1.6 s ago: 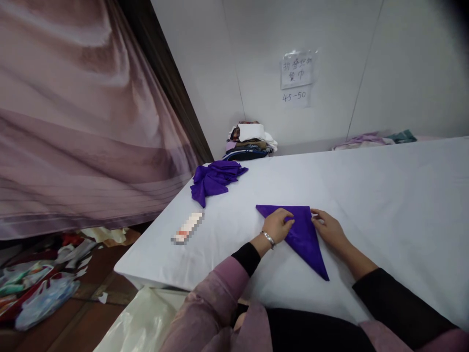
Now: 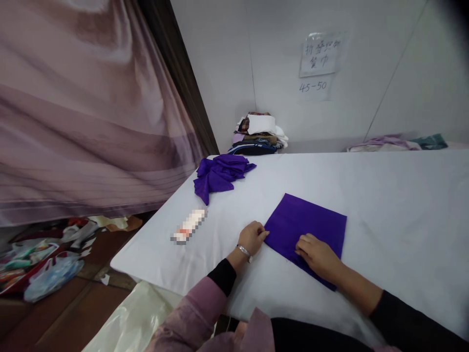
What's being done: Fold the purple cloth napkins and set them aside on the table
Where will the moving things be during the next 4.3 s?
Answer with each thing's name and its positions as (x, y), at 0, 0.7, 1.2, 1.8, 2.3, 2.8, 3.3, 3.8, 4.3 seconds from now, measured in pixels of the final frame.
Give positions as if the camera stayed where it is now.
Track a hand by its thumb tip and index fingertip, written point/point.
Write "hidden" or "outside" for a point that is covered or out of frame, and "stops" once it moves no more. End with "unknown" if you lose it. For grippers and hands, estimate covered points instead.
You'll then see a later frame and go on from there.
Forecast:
purple cloth napkin: (306, 231) (307, 213) (311, 234) (311, 217) (342, 167) (296, 185) (289, 243) (292, 245) (293, 215)
left hand: (267, 232)/(264, 235) (257, 206)/(252, 210) (263, 228)/(261, 225) (265, 179)/(272, 177) (267, 142)/(271, 140) (240, 169)/(234, 177) (220, 222)/(220, 227) (236, 206)/(232, 206) (240, 192)/(235, 191)
right hand: (298, 248)/(298, 256) (353, 197)/(352, 202) (370, 226)/(361, 232) (379, 216)/(371, 218) unknown

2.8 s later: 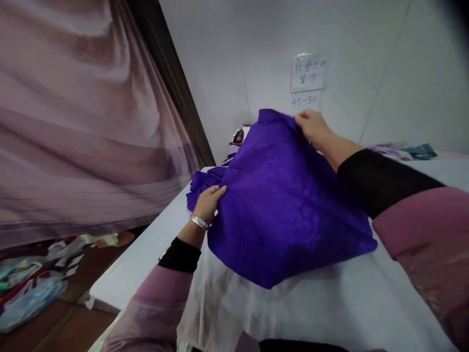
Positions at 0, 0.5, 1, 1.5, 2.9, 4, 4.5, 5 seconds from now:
purple cloth napkin: (287, 203) (282, 263) (286, 266) (287, 232) (300, 256) (301, 193) (295, 237) (297, 265)
left hand: (230, 188)/(224, 196) (212, 240)/(211, 247) (230, 222)/(225, 221) (234, 206)/(229, 205) (218, 287)/(228, 260) (222, 171)/(223, 174) (195, 241)/(198, 246) (226, 243)/(229, 243)
right hand: (303, 112)/(297, 124) (325, 297)/(309, 284) (334, 238)/(332, 224) (333, 190)/(343, 181) outside/(375, 321) (409, 185)/(399, 177) unknown

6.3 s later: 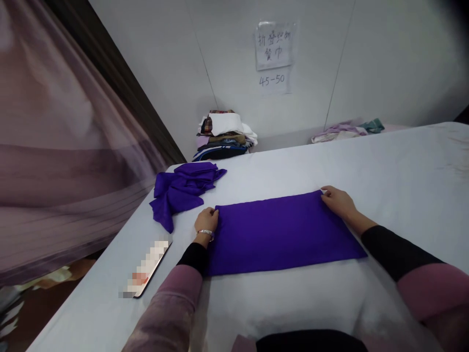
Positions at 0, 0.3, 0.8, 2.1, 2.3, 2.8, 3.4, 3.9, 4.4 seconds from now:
left hand: (217, 211)/(216, 214) (215, 212)/(214, 211) (263, 256)/(255, 234) (262, 250)/(248, 231) (261, 230)/(251, 215) (255, 222)/(244, 210) (232, 218)/(222, 209) (247, 250)/(235, 231) unknown
right hand: (323, 195)/(320, 190) (324, 195)/(321, 190) (264, 273)/(256, 248) (340, 254)/(330, 232) (275, 246)/(274, 222) (307, 203)/(314, 192) (269, 239)/(267, 218) (262, 241)/(263, 219) (324, 242)/(326, 221)

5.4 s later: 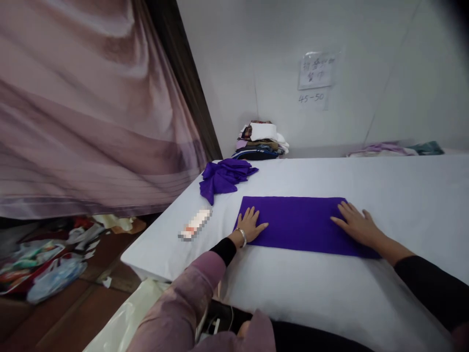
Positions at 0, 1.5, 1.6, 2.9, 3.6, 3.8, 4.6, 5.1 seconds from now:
purple cloth napkin: (299, 224) (299, 224) (299, 224) (322, 219) stops
left hand: (268, 223)/(260, 210) (238, 232)/(232, 228) (238, 233)/(232, 228) (323, 251)/(326, 237) (302, 246)/(308, 241) (301, 245)/(306, 242) (295, 244)/(299, 244) (293, 245)/(298, 245)

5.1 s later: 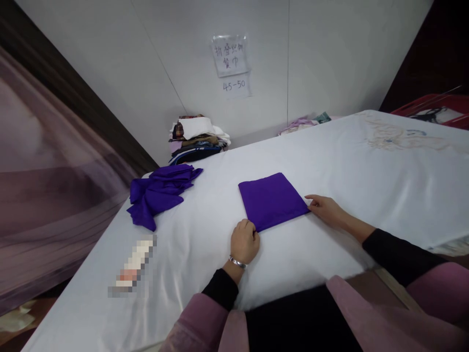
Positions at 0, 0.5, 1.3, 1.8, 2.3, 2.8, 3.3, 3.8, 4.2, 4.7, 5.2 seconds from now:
purple cloth napkin: (272, 200) (270, 200) (270, 202) (270, 202) (270, 202) (271, 199) (271, 200) (263, 212) stops
left hand: (253, 233)/(256, 232) (259, 231)/(260, 230) (262, 229)/(262, 230) (261, 230)/(261, 231) (265, 230)/(264, 227) (262, 228)/(263, 230) (255, 231)/(257, 233) (222, 223)/(228, 220) (262, 233)/(258, 218) (265, 237)/(261, 220) (253, 222)/(245, 208)
right hand: (308, 205)/(303, 198) (297, 205)/(289, 197) (246, 206)/(237, 199) (243, 185)/(239, 178) (300, 189)/(295, 187) (308, 208)/(300, 210) (309, 210)/(302, 213) (277, 254)/(275, 256) (273, 228)/(266, 214) (289, 215)/(284, 197) (249, 214)/(244, 199)

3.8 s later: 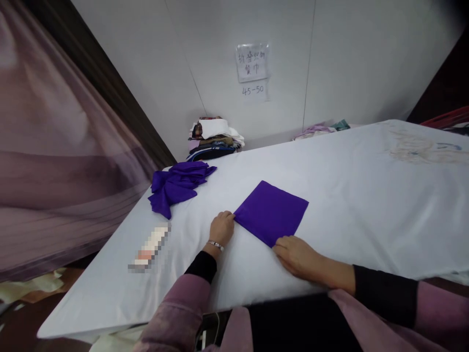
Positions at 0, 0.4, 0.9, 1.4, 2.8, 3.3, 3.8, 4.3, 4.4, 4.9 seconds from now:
left hand: (231, 219)/(236, 217) (269, 233)/(266, 218) (272, 237)/(268, 220) (261, 222)/(253, 208) unknown
right hand: (282, 255)/(280, 257) (280, 229)/(274, 215) (297, 219)/(293, 201) (257, 213)/(253, 199) (260, 191)/(262, 180) (256, 213)/(253, 199) (279, 210)/(277, 196) (283, 230)/(275, 209) (270, 249)/(259, 225) (291, 281)/(273, 252)

